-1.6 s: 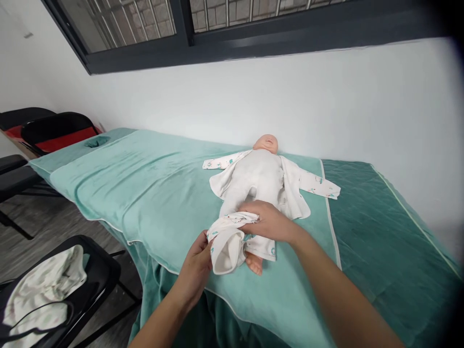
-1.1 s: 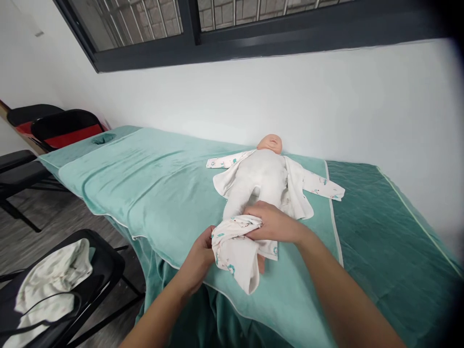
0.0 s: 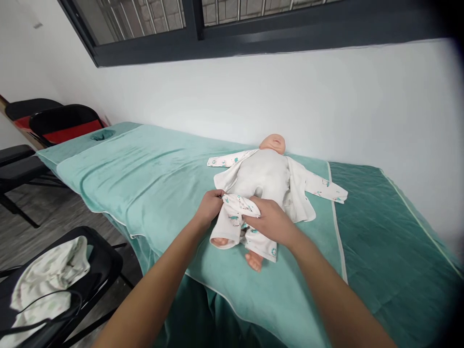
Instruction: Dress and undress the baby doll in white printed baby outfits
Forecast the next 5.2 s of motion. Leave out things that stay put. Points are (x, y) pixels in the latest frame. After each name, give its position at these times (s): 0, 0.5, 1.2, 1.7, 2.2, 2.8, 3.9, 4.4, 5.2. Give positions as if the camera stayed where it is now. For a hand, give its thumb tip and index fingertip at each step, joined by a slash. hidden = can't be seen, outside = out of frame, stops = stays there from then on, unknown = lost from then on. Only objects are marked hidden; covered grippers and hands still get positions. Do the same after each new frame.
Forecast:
white printed baby pants: (239, 224) (238, 229) (243, 224) (242, 226) (240, 225) (241, 223) (242, 222) (245, 217) (245, 208)
left hand: (227, 206)/(229, 202) (217, 226)/(215, 234) (221, 226)/(223, 225) (225, 247)/(226, 227) (211, 226)/(216, 215) (226, 206)/(228, 205) (228, 193)/(224, 191) (228, 186)/(226, 186) (236, 170)/(233, 171)
right hand: (245, 216)/(248, 216) (241, 217)/(241, 212) (247, 211)/(246, 208) (245, 214)/(243, 208) (243, 223)/(240, 210) (249, 209)/(244, 200) (254, 200)/(248, 201) (273, 198)/(272, 195) (275, 195)/(276, 187)

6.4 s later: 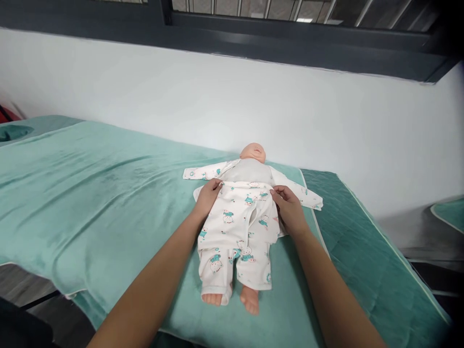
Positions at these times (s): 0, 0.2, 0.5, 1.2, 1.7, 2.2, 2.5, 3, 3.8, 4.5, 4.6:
left hand: (224, 185)/(226, 186) (225, 186)/(228, 182) (231, 186)/(228, 187) (229, 180)/(224, 183) (231, 189)/(228, 192) (234, 189)/(234, 189) (234, 187)/(235, 189) (234, 187)/(236, 183) (231, 185)/(233, 180) (229, 178)/(229, 179) (229, 176)/(229, 179)
right hand: (272, 191)/(272, 192) (273, 191)/(272, 192) (272, 190)/(271, 191) (272, 190)/(271, 191) (275, 203)/(275, 198) (272, 205)/(273, 201) (270, 205)/(272, 197) (271, 201)/(274, 193) (276, 197)/(276, 192) (275, 190)/(275, 187) (276, 189)/(274, 184)

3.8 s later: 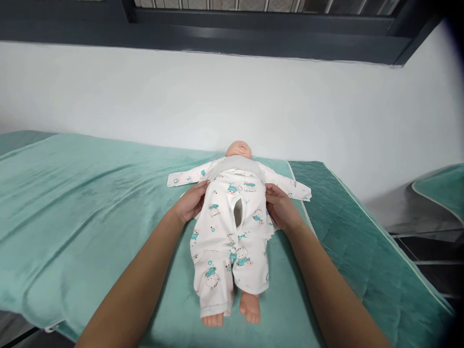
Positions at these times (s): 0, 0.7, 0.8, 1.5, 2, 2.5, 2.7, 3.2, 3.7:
left hand: (216, 187)/(219, 181) (213, 181)/(214, 182) (214, 179)/(214, 181) (218, 178)/(217, 178) (219, 168)/(217, 171) (221, 171)/(220, 171) (221, 171)/(224, 166) (221, 165)/(219, 171) (221, 168)/(228, 164)
right hand: (262, 194)/(262, 190) (261, 187)/(261, 184) (262, 187)/(260, 181) (257, 188)/(258, 187) (255, 180)/(259, 186) (254, 175)/(255, 179) (255, 175)/(254, 178) (255, 168)/(253, 172) (253, 169)/(248, 165)

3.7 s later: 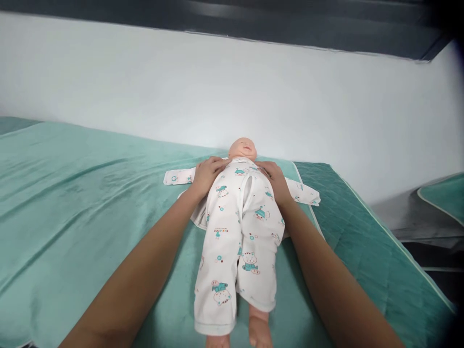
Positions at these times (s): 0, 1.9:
left hand: (225, 167)/(232, 162) (229, 198)/(231, 190)
right hand: (260, 169)/(254, 165) (268, 199)/(263, 193)

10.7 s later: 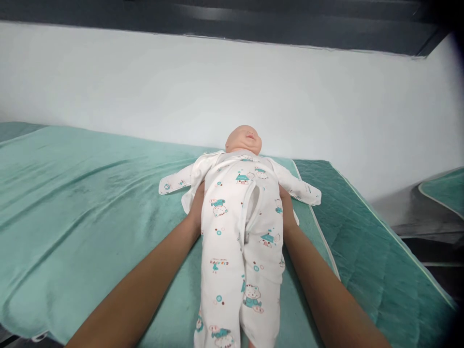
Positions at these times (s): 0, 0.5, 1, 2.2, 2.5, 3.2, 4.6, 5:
white printed baby pants: hidden (241, 242) (240, 243) (241, 233) (240, 231) (239, 237) stops

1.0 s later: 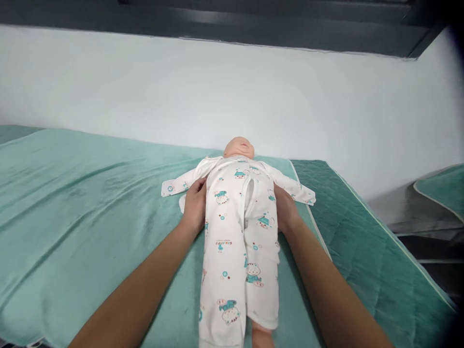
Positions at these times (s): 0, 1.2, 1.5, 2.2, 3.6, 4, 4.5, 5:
white printed baby pants: (240, 244) (240, 233) (240, 232) (239, 237) (242, 239) (241, 239) (240, 235) (239, 230)
left hand: (213, 182)/(216, 180) (221, 168)/(220, 171) (221, 160)/(218, 162) (220, 175)/(229, 162) (213, 190)/(214, 184) (213, 191)/(216, 184) (211, 204)/(216, 195) (207, 210)/(216, 206)
right hand: (270, 180)/(257, 179) (255, 172)/(257, 177) (256, 164)/(258, 171) (260, 171)/(251, 167) (266, 182)/(265, 182) (268, 182)/(267, 177) (282, 221)/(280, 210) (274, 328)/(269, 305)

